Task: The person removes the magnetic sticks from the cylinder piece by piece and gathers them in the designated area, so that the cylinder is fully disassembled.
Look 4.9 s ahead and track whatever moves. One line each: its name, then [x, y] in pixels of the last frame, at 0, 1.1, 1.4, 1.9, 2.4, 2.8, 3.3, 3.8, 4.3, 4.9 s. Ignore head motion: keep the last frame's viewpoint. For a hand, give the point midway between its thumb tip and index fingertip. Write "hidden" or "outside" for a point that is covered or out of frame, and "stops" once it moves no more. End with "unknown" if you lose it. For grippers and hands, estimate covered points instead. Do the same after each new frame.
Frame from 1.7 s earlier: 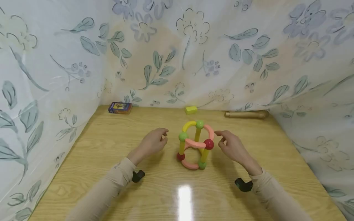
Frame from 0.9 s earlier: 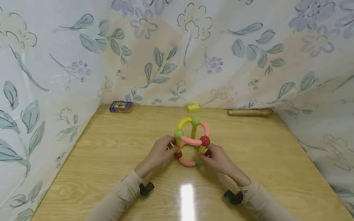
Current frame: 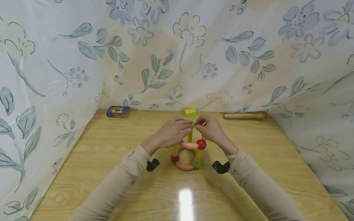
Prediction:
ring of curved magnetic sticks and balls: [186, 158] [186, 158] [186, 158] [186, 158] [185, 161] [181, 164] [181, 167] stops
yellow curved magnetic stick: [179, 125] [179, 125] [179, 125] [179, 125] [183, 126] [189, 130] [185, 131] [189, 133] stops
pink curved magnetic stick: [189, 145] [189, 145] [189, 145] [189, 145] [182, 147] [173, 143] [173, 146] stops
green magnetic ball: [192, 125] [189, 124] [189, 124] [189, 124] [195, 129] [200, 141] [199, 142] [199, 142] [199, 142] [187, 140]
red magnetic ball: [201, 144] [200, 144] [199, 145] [199, 145] [197, 150] [180, 156] stops
yellow straight magnetic stick: [190, 136] [190, 136] [190, 136] [190, 136] [193, 138] [196, 151] [195, 152] [195, 152] [195, 152] [188, 151]
yellow straight magnetic stick: [198, 156] [198, 156] [198, 156] [198, 156] [193, 162] [177, 166] [175, 168] stops
left hand: [194, 128] [200, 145] [195, 145] [173, 139] [177, 151] [174, 146] [179, 129] [178, 132] [182, 133] [189, 141]
right hand: [198, 126] [204, 142] [224, 142] [205, 136] [193, 139] [198, 151] [188, 129] [180, 131] [187, 131] [192, 130]

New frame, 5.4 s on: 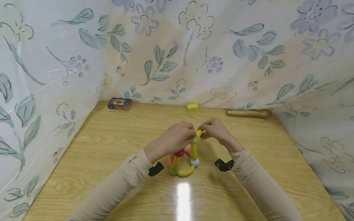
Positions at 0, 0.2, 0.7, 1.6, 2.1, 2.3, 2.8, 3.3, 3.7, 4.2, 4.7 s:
yellow curved magnetic stick: [199, 133] [199, 133] [203, 136] [223, 143] [234, 147] [242, 153] stops
green magnetic ball: [195, 139] [196, 140] [198, 144] [200, 147] [199, 148] [200, 147] [199, 146] [202, 147] [202, 147] [204, 148] [201, 146]
left hand: [196, 141] [196, 142] [199, 145] [203, 149] [201, 150] [201, 150] [201, 148] [169, 145] [176, 162] [178, 166] [177, 165]
right hand: [200, 129] [201, 129] [203, 131] [204, 146] [232, 136] [243, 144] [207, 148] [200, 153] [199, 153] [200, 151] [200, 147]

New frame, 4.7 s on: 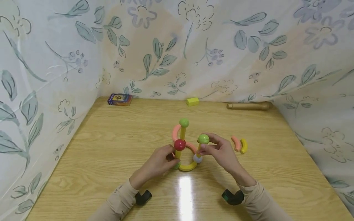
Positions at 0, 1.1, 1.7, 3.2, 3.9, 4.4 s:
pink curved magnetic stick: [175, 132] [175, 132] [175, 132] [175, 132] [192, 128] [193, 130]
green magnetic ball: [204, 139] [211, 123] [194, 145] stops
green magnetic ball: [184, 123] [184, 123] [184, 123] [184, 123] [206, 132] [207, 135]
red magnetic ball: [180, 145] [180, 145] [180, 145] [180, 145] [180, 134] [178, 134]
yellow straight magnetic stick: [200, 150] [200, 150] [200, 148] [258, 139] stops
yellow straight magnetic stick: [183, 133] [183, 133] [183, 133] [183, 133] [202, 141] [197, 148]
yellow straight magnetic stick: [178, 155] [178, 155] [178, 155] [178, 155] [178, 144] [173, 145]
left hand: [179, 160] [180, 160] [180, 159] [179, 160] [179, 150] [178, 134]
right hand: [202, 141] [213, 123] [201, 150] [228, 139] [195, 169] [214, 141]

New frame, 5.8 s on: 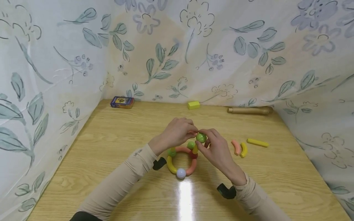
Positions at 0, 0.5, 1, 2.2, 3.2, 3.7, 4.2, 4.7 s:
pink curved magnetic stick: [196, 133] [195, 134] [192, 132] [183, 136] stops
green magnetic ball: [201, 138] [201, 139] [203, 139] [203, 139] [202, 132] [218, 127] [211, 127] [187, 119]
left hand: [198, 135] [198, 136] [194, 134] [184, 125] [175, 136] [174, 137] [172, 135] [173, 145]
right hand: [199, 138] [199, 139] [201, 139] [199, 138] [204, 131] [222, 125] [215, 127] [192, 150]

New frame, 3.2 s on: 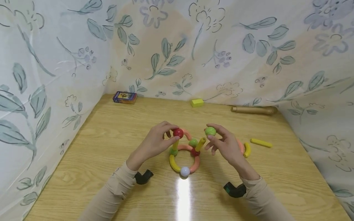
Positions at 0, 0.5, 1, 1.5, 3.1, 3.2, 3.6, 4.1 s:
ring of curved magnetic sticks and balls: [185, 160] [185, 160] [185, 160] [185, 160] [185, 160] [185, 160] [186, 159] [196, 155]
pink curved magnetic stick: [188, 134] [188, 134] [188, 134] [188, 134] [188, 134] [188, 134] [188, 134] [186, 141]
green magnetic ball: [210, 131] [225, 126] [217, 126] [195, 117] stops
red magnetic ball: [178, 133] [178, 133] [178, 133] [178, 133] [178, 133] [178, 133] [181, 133] [194, 145]
yellow straight magnetic stick: [200, 145] [200, 145] [200, 145] [200, 144] [260, 148] [262, 148] [269, 149] [269, 149]
yellow straight magnetic stick: [175, 145] [175, 145] [175, 145] [175, 145] [175, 145] [175, 145] [178, 144] [192, 156]
left hand: [181, 135] [180, 135] [178, 133] [177, 143] [177, 144] [176, 145] [179, 149] [190, 162]
right hand: [210, 130] [226, 124] [220, 126] [196, 149] [265, 147] unknown

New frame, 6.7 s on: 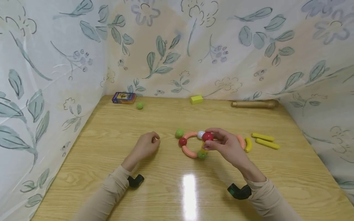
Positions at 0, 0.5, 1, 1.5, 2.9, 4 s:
red magnetic ball: [207, 137] [210, 132] [224, 120] stops
yellow straight magnetic stick: [204, 148] [204, 148] [204, 148] [203, 146] [209, 141] hidden
left hand: [160, 140] [173, 145] [179, 149] [182, 146] [190, 160] [138, 145]
right hand: [207, 138] [211, 131] [225, 118] [215, 133] [209, 147] [265, 143]

